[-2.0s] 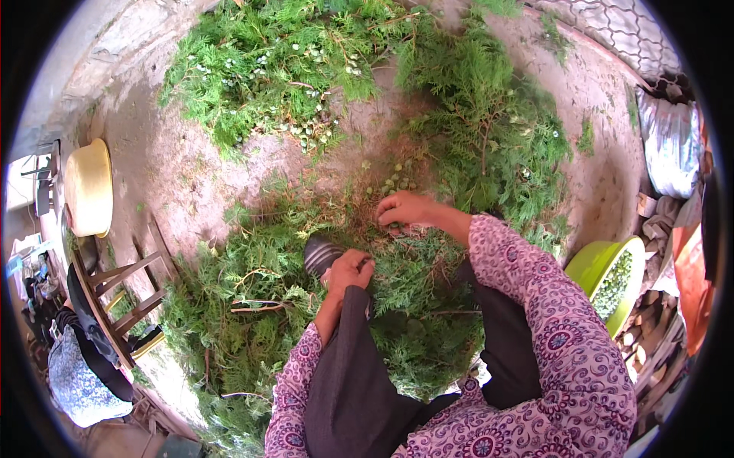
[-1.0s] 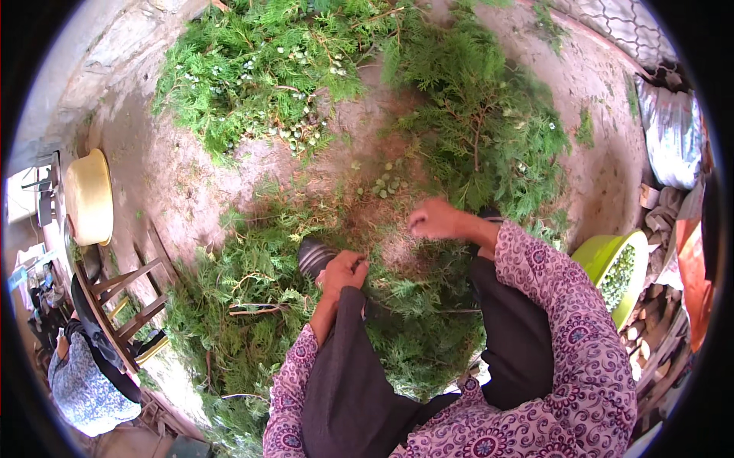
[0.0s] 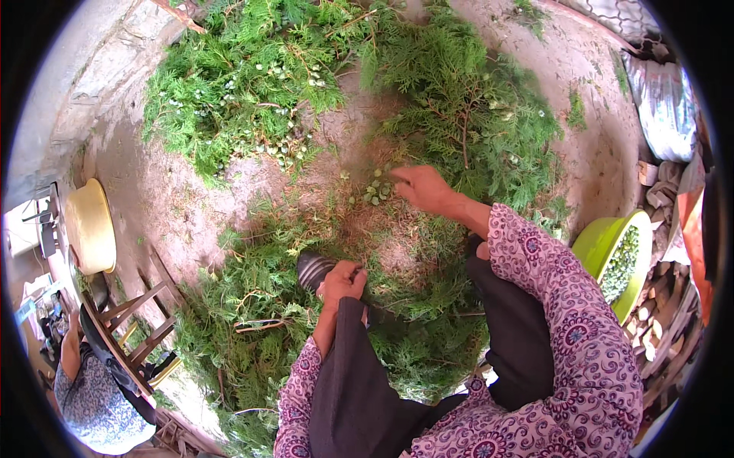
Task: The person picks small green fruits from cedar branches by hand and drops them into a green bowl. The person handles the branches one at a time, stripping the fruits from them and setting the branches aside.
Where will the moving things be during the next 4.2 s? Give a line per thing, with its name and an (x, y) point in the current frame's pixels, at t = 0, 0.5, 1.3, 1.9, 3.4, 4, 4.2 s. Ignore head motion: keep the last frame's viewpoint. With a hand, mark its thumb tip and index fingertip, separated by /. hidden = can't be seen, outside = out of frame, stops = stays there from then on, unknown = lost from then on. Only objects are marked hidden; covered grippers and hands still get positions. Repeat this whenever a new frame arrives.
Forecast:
handful of small green fruits: (377, 189) (377, 189) (409, 186) (407, 193) (386, 171) (405, 180) (386, 181)
right hand: (398, 192)/(392, 183) (394, 174)/(395, 171) (399, 173)/(394, 180) (401, 203)/(399, 195) (381, 177)/(379, 168) (392, 170)/(390, 174) (380, 189)/(383, 182)

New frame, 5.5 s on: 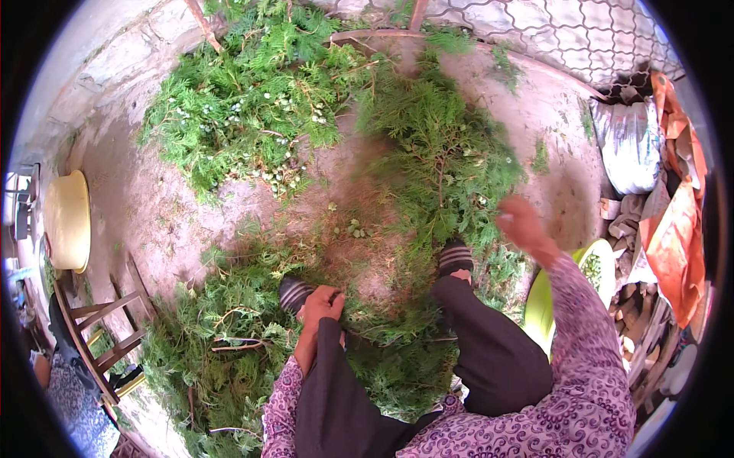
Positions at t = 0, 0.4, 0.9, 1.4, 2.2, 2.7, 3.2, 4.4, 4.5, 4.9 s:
handful of small green fruits: (357, 229) (357, 229) (358, 224) (375, 245) (374, 224) (373, 230) (345, 213) (601, 276) (611, 300) hidden
left hand: (342, 296)/(338, 292) (345, 297)/(341, 293) (344, 297)/(341, 292) (344, 298)/(341, 293) (343, 298)/(340, 293) (343, 298)/(340, 293) (342, 297)/(340, 293) (297, 318)/(298, 317) (292, 340)/(294, 340) (248, 414)/(263, 407)
right hand: (501, 222)/(500, 214) (372, 240)/(371, 228) (367, 240)/(360, 234) (373, 234)/(365, 235) (365, 224)/(363, 224) (362, 221)/(361, 225) (338, 206)/(338, 202) (595, 271)/(594, 266) (610, 292)/(610, 287) (582, 313)/(585, 308)

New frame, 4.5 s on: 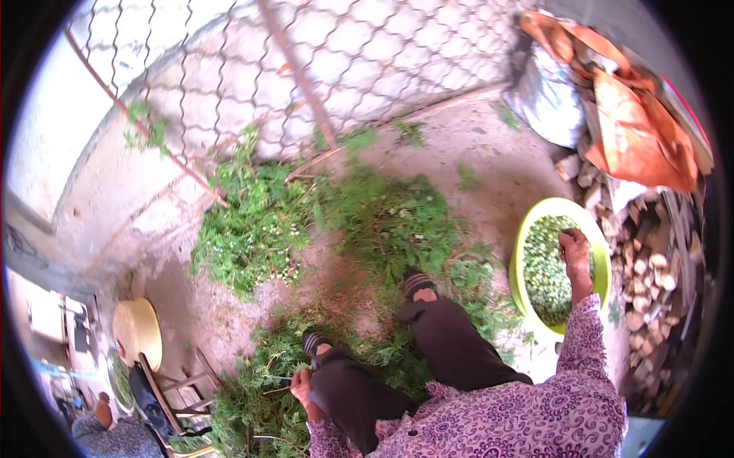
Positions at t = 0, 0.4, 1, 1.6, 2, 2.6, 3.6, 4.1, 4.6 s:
cedar branch with green fruits: (382, 220) (382, 220) (382, 220) (382, 220) (382, 220) (377, 225) (365, 271) (335, 254) (330, 254)
left hand: (309, 368)/(311, 369) (258, 373)/(269, 374) (326, 364)/(323, 360) (351, 336)/(347, 331) (358, 330)/(352, 322) (359, 341)/(350, 333) (356, 264)/(348, 262) (296, 241)/(304, 244) (287, 245)/(295, 249)
right hand: (560, 235)/(560, 232) (562, 271)/(567, 265) (521, 324)/(525, 318) (508, 313)/(511, 310) (423, 282)/(425, 277) (374, 251)/(380, 244) (347, 254)/(343, 245) (379, 253)/(383, 244) (360, 267)/(367, 248)

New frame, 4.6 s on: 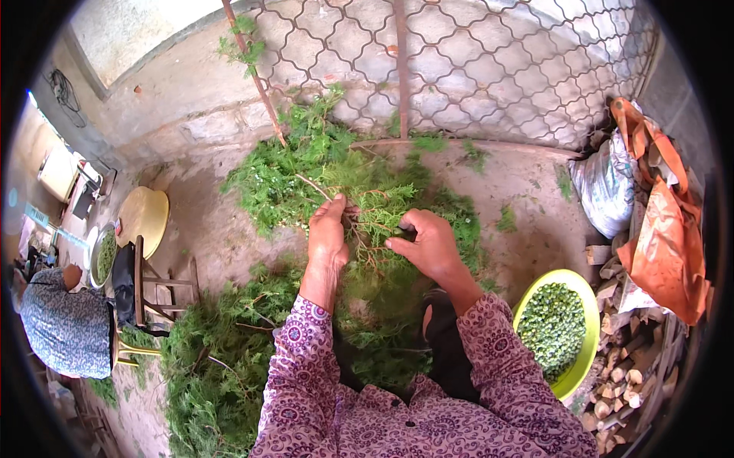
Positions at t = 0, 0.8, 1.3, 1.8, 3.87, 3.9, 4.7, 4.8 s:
cedar branch with green fruits: (372, 220) (351, 214) (331, 237) (333, 245) (337, 217) stops
left hand: (340, 194)/(345, 200) (323, 204)/(332, 208) (304, 201)/(317, 200) (314, 203)/(328, 213) (321, 205)/(327, 215) stops
right hand: (394, 242)/(407, 228) (359, 293)/(363, 285) (410, 215)/(406, 221) (374, 225)/(372, 228) (358, 243)/(355, 228) stops

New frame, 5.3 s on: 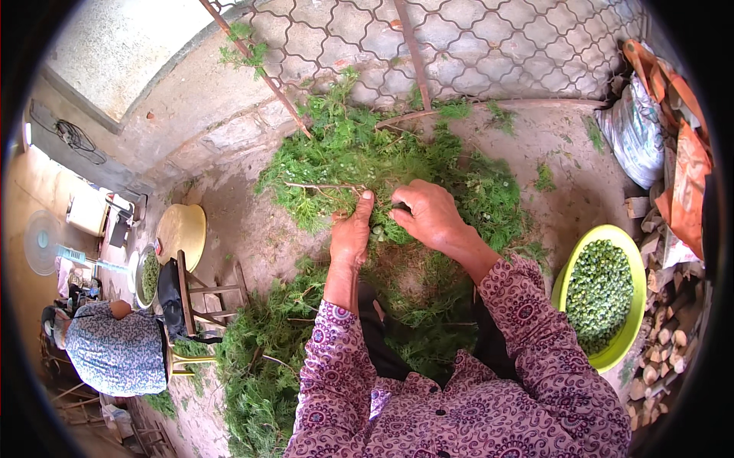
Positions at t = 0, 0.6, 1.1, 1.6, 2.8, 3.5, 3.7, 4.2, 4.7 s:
handful of small green fruits: hidden (429, 205) hidden hidden (397, 223) (395, 231) stops
left hand: (365, 192)/(361, 197) (328, 193)/(338, 188) (342, 188)/(353, 184) (347, 188)/(362, 180) (337, 188)/(355, 178) (341, 196)/(356, 186) (342, 197)/(356, 188) (334, 196)/(347, 185) (336, 194)/(354, 189)
right hand: (396, 214)/(400, 203) (422, 177)/(417, 180) (382, 204)/(395, 199) (383, 207)/(386, 211) (385, 203)/(389, 215) (381, 214)/(381, 217) (385, 217)/(382, 221) (382, 218)/(371, 217) (390, 219)/(385, 217)

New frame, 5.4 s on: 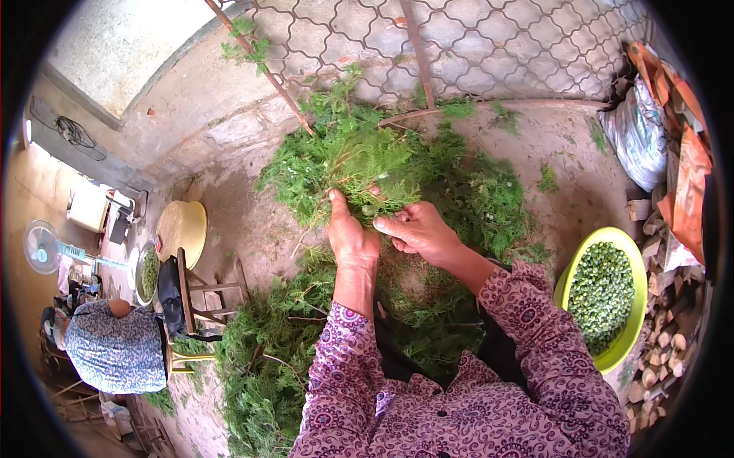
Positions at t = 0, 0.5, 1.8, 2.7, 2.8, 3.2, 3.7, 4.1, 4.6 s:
cedar branch with green fruits: (365, 177) (370, 183) (371, 191) (392, 185) (395, 185) (392, 192) (415, 178) (389, 187) (397, 216)
left hand: (334, 191)/(349, 179) (340, 196)/(358, 185) (333, 192)/(351, 186) (353, 180)/(369, 177) (357, 179)/(372, 176) (358, 179)/(378, 178) (389, 175)/(397, 180) (349, 177)/(357, 180) (376, 213)/(367, 197)
right hand: (380, 222)/(379, 213) (383, 225)/(383, 225) (395, 221)/(388, 220) (523, 217)/(519, 206) (464, 220)/(456, 205) (401, 201)/(395, 189) (419, 214)/(414, 205) (453, 208)/(452, 215) (467, 181)/(463, 178)

